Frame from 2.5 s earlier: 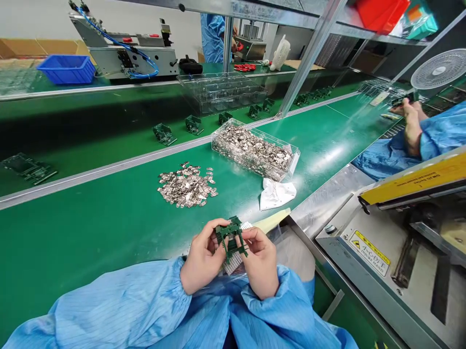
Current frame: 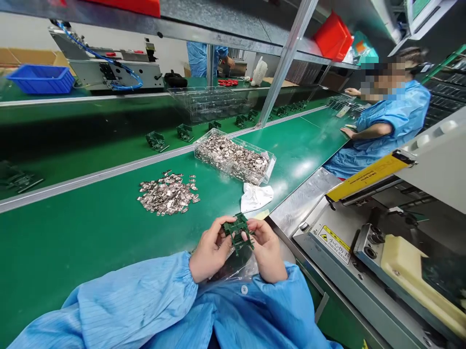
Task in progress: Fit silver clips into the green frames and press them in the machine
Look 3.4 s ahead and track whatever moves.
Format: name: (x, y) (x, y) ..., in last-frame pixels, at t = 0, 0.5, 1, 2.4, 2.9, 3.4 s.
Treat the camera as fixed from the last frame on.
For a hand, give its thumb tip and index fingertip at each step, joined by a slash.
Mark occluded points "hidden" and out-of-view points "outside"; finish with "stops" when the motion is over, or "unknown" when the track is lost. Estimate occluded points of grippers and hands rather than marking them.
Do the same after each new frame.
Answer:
green plastic frame: (238, 231) outside outside outside hidden hidden
green plastic frame: (444, 279) (444, 279) (426, 241) (298, 260) (298, 242) hidden
left hand: (234, 234)/(235, 221) (391, 291)/(401, 256) outside/(441, 232) (315, 291)/(321, 259) (301, 257)/(311, 232) unknown
right hand: (246, 232)/(249, 229) outside outside unknown

